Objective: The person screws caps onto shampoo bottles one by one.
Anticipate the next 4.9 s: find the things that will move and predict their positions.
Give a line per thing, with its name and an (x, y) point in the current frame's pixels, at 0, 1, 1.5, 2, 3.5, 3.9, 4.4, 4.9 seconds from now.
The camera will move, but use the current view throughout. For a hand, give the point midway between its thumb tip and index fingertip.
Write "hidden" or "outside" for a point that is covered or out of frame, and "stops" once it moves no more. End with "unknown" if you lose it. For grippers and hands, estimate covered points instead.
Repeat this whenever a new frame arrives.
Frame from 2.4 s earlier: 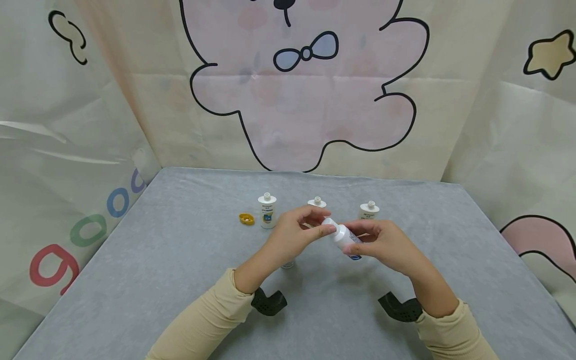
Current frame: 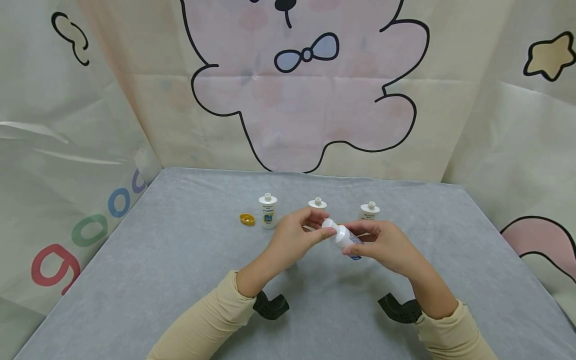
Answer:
small white bottle with blue label: (347, 241) (351, 244) (351, 251) (353, 252) (352, 245) stops
small white screw cap: (329, 227) (349, 229) (357, 239) stops
amber oval cap: (248, 219) (248, 219) (248, 219) (248, 219) (248, 219) (248, 219) (248, 220) (248, 206)
left hand: (338, 227) (358, 233) (365, 243) (363, 243) (253, 210) (253, 216) (253, 220) (252, 206)
right hand: (346, 241) (354, 246) (357, 254) (360, 255) (278, 205) (272, 206) (268, 211) (276, 204)

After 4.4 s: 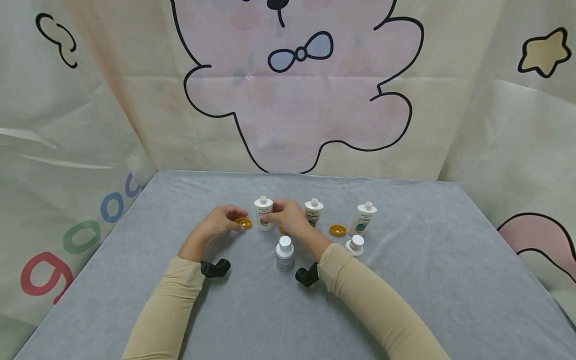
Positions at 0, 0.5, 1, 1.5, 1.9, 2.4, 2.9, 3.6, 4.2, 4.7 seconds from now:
white shampoo bottle: (264, 214) (272, 206) (307, 213) (318, 220) (320, 223) (318, 226) (317, 227) stops
amber oval cap: (243, 223) (244, 209) (259, 199) (285, 204) (288, 204) (291, 207) (296, 207) (300, 213) (300, 217) (299, 218)
left hand: (249, 222) (248, 209) (264, 199) (292, 205) (297, 204) (296, 208) (303, 209) (306, 216) (308, 219) (302, 209)
right hand: (264, 213) (272, 206) (305, 210) (319, 220) (321, 221) (321, 227) stops

